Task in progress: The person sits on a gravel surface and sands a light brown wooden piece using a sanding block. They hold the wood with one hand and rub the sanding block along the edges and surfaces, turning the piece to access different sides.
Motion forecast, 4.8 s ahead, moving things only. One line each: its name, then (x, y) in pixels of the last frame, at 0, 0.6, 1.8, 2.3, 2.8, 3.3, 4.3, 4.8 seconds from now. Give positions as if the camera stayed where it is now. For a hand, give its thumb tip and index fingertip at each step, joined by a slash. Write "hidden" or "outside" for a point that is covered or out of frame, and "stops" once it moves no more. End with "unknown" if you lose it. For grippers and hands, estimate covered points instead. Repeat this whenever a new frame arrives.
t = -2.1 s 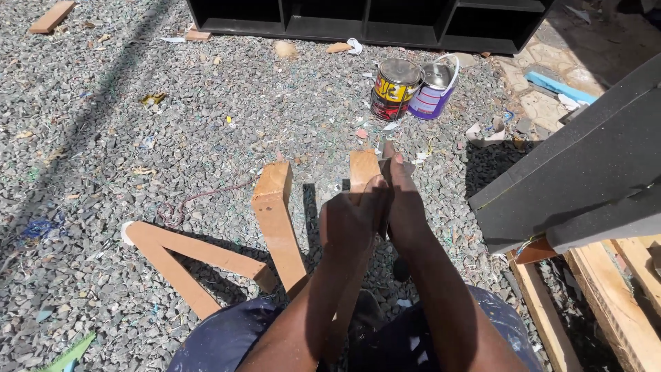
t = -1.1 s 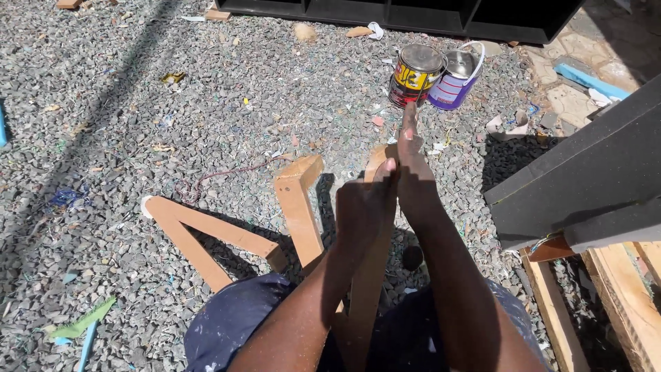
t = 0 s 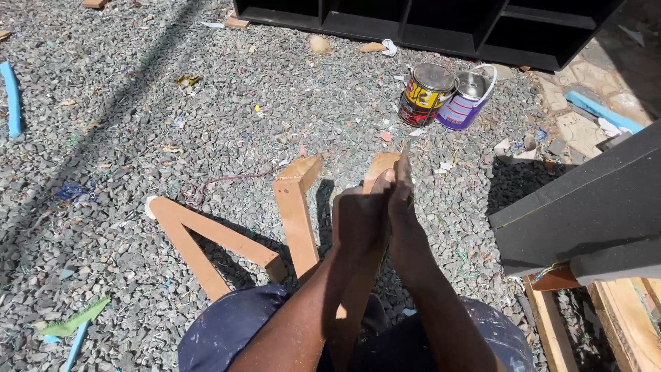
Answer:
V-shaped light brown wooden piece: (362, 279) (367, 289) (349, 244) (343, 249) (354, 241) (339, 252) (370, 260) (361, 260)
folded dark sandpaper: (396, 191) (399, 179) (409, 197) (391, 219) (391, 189) (395, 195) (418, 185) (395, 193)
left hand: (397, 189)/(382, 216) (390, 178)/(393, 220) (335, 153)/(340, 196) (342, 144)/(352, 178) (354, 154)/(365, 173) (394, 173)/(373, 168) (410, 207)/(410, 198) (392, 180)/(360, 212)
right hand: (406, 188)/(405, 158) (413, 151)/(403, 132) (422, 176)/(421, 159) (404, 186)/(413, 173) (384, 183)/(384, 166) (399, 187)/(385, 204) (446, 161)/(399, 148) (420, 182)/(402, 151)

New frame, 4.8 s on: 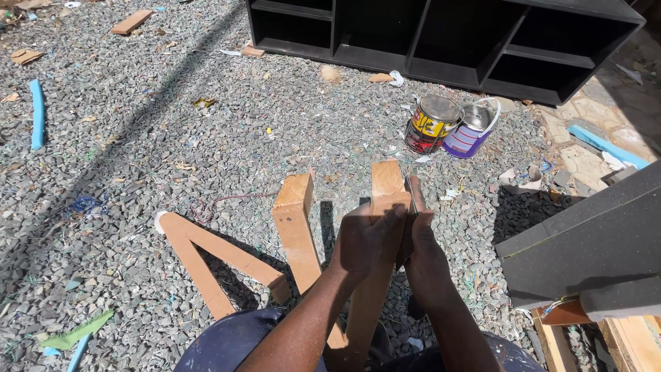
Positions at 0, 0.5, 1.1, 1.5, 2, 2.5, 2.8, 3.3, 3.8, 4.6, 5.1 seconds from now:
V-shaped light brown wooden piece: (372, 284) (385, 294) (369, 289) (377, 299) (363, 292) (361, 286) (363, 289) (374, 293) (366, 287) (395, 230) (385, 226)
folded dark sandpaper: (407, 219) (414, 183) (395, 224) (393, 189) (414, 205) (379, 226) (385, 221) (414, 188) (421, 228) (414, 230) (400, 235)
left hand: (404, 207)/(372, 236) (407, 204)/(394, 226) (379, 184)/(362, 220) (384, 188)/(383, 223) (373, 192)/(372, 225) (366, 183)/(340, 222) (377, 193)/(375, 217) (398, 201)/(398, 233) (388, 211)/(384, 240) (406, 207)/(395, 220) (386, 204)/(382, 217)
right hand: (432, 210)/(413, 179) (401, 206)/(397, 183) (394, 222)/(376, 214) (399, 183)/(392, 164) (418, 197)/(414, 178) (378, 232)/(367, 210) (380, 214)/(374, 204) (424, 177)/(407, 159) (397, 220)/(421, 217) (408, 188)/(399, 192) (404, 222)/(395, 224)

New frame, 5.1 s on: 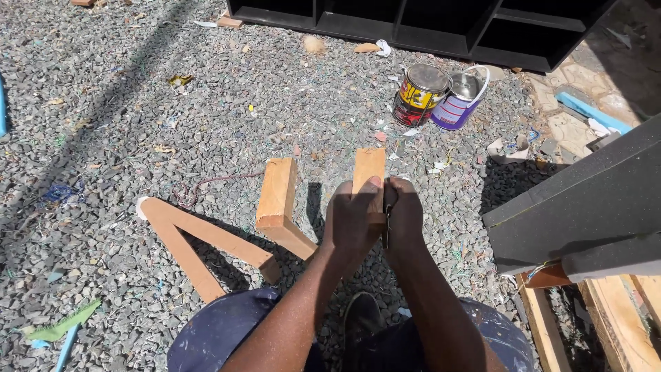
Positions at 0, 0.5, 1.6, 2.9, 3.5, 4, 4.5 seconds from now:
V-shaped light brown wooden piece: (372, 207) (379, 214) (371, 215) (353, 247) (359, 256) (361, 252) (345, 222)
folded dark sandpaper: (387, 215) (399, 199) (385, 231) (370, 199) (384, 188) (380, 198) (358, 228)
left hand: (372, 184)/(369, 198) (394, 196)/(370, 203) (376, 183)/(364, 197) (364, 167)/(358, 188) (383, 176)/(376, 194) (368, 180)/(368, 199) (352, 169)/(353, 186)
right hand: (390, 202)/(382, 204) (393, 177)/(387, 172) (395, 183)/(379, 172) (375, 179)/(367, 150) (387, 157)/(387, 139) (381, 162)/(383, 147) (368, 224)/(357, 260)

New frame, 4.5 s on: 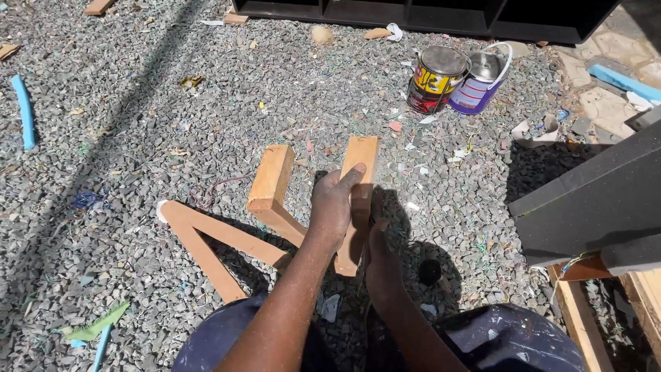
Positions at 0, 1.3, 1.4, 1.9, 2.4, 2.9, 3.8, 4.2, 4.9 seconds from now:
V-shaped light brown wooden piece: (356, 222) (358, 166) (356, 165) (378, 234) (339, 225) (321, 225) (345, 168) (358, 163) (363, 218)
folded dark sandpaper: (370, 227) (389, 193) (388, 197) (448, 185) (397, 193) (346, 242) (385, 182) (393, 199) (422, 182)
left hand: (360, 165)/(363, 183) (369, 171)/(365, 180) (370, 175)/(364, 178) (338, 145)/(331, 141) (321, 173)/(324, 180) (304, 171)/(306, 175) (332, 164)/(374, 151) (338, 145)/(383, 151) (329, 188)/(329, 185)
right hand: (380, 223)/(371, 261) (373, 201)/(389, 166) (367, 205)/(382, 171) (392, 163)/(420, 135) (397, 187)/(410, 145) (348, 237)/(358, 241) (333, 220)/(354, 183) (350, 217)/(369, 177) (468, 158)/(446, 143)

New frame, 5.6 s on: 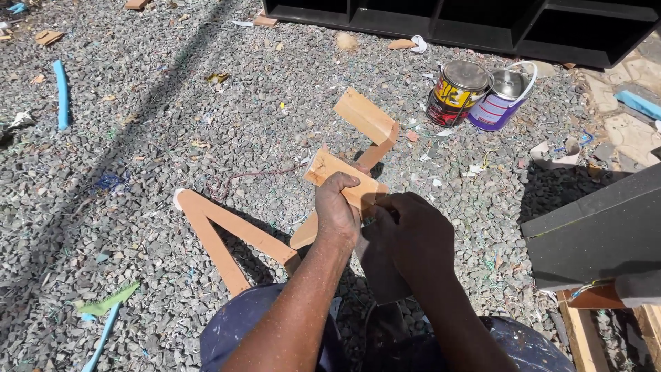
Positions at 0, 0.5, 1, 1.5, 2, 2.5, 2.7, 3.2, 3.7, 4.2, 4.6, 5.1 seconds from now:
V-shaped light brown wooden piece: (356, 184) (356, 178) (359, 181) (362, 182) (365, 183) (358, 176) (362, 182) (358, 181) (357, 183) (343, 182) (350, 177) (356, 174)
folded dark sandpaper: (382, 258) (397, 278) (398, 276) (421, 245) (399, 245) (375, 223) (408, 217) (408, 226) (397, 232) (384, 229) (394, 214) (401, 204)
left hand: (353, 181)/(360, 168) (368, 185)/(371, 168) (359, 178)/(356, 162) (361, 180)/(361, 166) (352, 179)/(363, 168) (361, 178)/(371, 171) (353, 177)/(363, 161) (360, 185)/(351, 165) (353, 182)/(360, 170) (335, 177)/(332, 171) (354, 182)/(343, 168) (369, 185)/(359, 163)
right hand: (372, 206)/(375, 203) (377, 221)/(375, 220) (384, 215)/(381, 199) (435, 184)/(418, 195) (410, 194)/(408, 199) (393, 208)/(400, 193) (418, 195)/(439, 179) (398, 212)/(406, 208) (371, 204)/(387, 211) (363, 201)/(383, 207) (381, 188)/(396, 195) (377, 193)/(393, 204)

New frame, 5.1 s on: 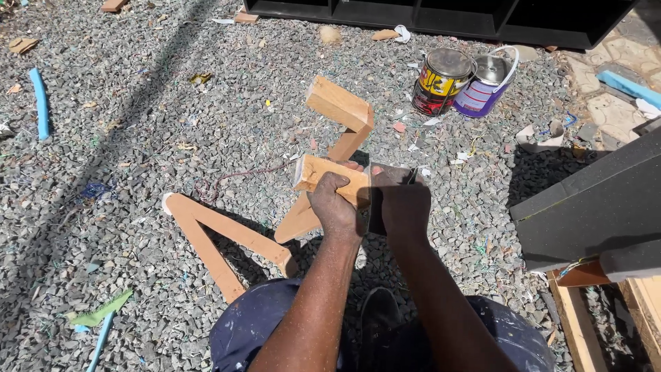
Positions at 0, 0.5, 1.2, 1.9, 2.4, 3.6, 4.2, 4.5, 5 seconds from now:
V-shaped light brown wooden piece: (341, 172) (341, 174) (343, 171) (345, 173) (348, 194) (313, 169) (292, 167) (296, 170) (301, 163)
folded dark sandpaper: (387, 198) (387, 203) (381, 216) (392, 197) (404, 191) (328, 197) (335, 212) (318, 197) (330, 193)
left hand: (355, 182)/(343, 160) (345, 180)/(337, 161) (347, 180)/(336, 159) (354, 184)/(350, 165) (319, 160)/(329, 162) (303, 159)/(307, 164) (272, 169)/(278, 170) (277, 175)/(284, 175) (322, 164)/(319, 164)
right hand: (362, 189)/(379, 199) (366, 174)/(389, 179) (373, 184)/(394, 195) (373, 169)/(397, 176) (406, 175)/(418, 173) (319, 201)/(329, 172) (324, 217)/(332, 205) (311, 207)/(318, 184) (323, 199)/(332, 175)

